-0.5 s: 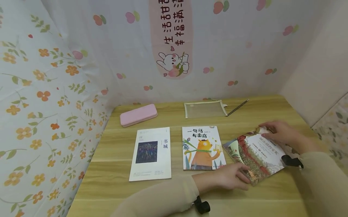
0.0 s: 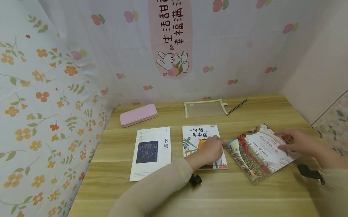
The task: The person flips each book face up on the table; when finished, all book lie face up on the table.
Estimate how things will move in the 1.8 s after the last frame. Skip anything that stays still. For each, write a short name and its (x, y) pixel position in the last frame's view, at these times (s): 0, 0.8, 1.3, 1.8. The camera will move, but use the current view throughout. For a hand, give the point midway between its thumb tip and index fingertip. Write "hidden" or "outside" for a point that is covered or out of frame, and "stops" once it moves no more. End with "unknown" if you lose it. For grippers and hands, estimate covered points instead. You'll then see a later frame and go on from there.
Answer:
left hand: (227, 148) (228, 147) (228, 154) (234, 161)
right hand: (278, 142) (289, 153) (288, 147) (282, 139)

